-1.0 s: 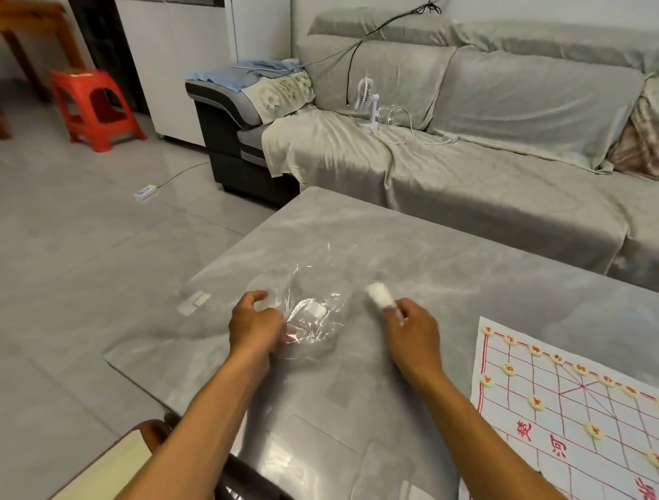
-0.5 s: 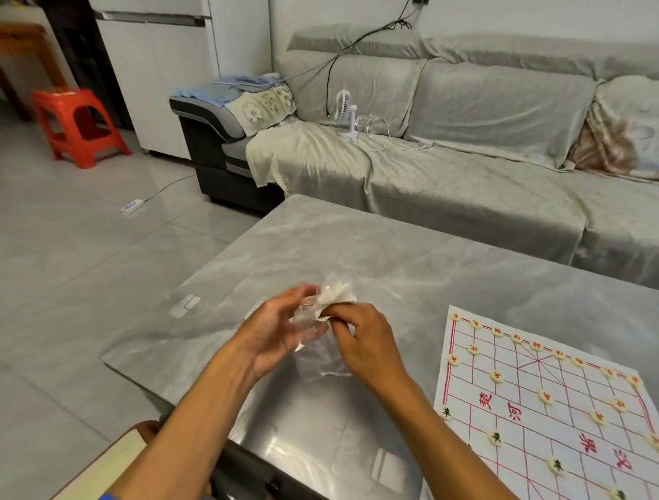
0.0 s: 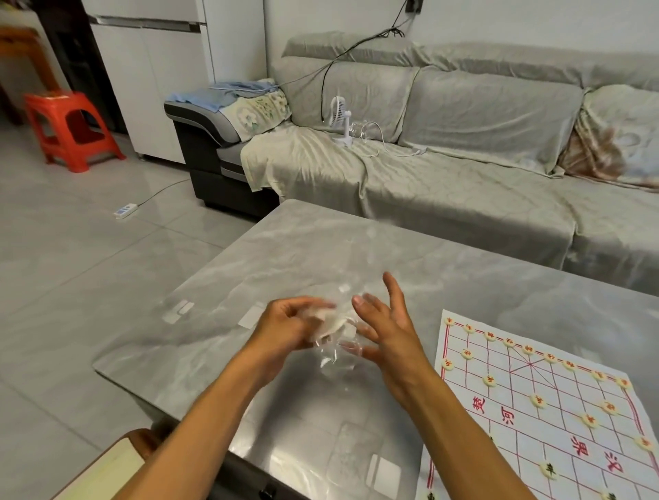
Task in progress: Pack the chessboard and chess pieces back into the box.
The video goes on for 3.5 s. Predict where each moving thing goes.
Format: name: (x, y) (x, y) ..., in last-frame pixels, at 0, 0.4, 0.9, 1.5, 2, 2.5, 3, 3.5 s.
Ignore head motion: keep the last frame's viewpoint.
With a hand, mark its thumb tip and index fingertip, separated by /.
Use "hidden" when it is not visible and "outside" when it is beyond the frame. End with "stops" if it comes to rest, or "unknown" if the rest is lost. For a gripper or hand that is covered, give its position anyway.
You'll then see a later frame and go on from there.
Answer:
clear plastic wrapper: (336, 338) (332, 315) hidden outside outside outside hidden hidden
crumpled white tissue: (332, 324) (322, 313) (44, 462) hidden hidden hidden hidden hidden
cream trash bin lid: (103, 474) (103, 474) (103, 474) (78, 493) (69, 496) outside outside outside
left hand: (321, 328)/(335, 309) (344, 333)/(344, 276) (91, 429)/(63, 423) outside outside outside outside/(83, 485) outside/(76, 492)
right hand: (350, 299)/(370, 272) (337, 295)/(323, 304) (117, 457)/(101, 425) outside outside outside outside outside

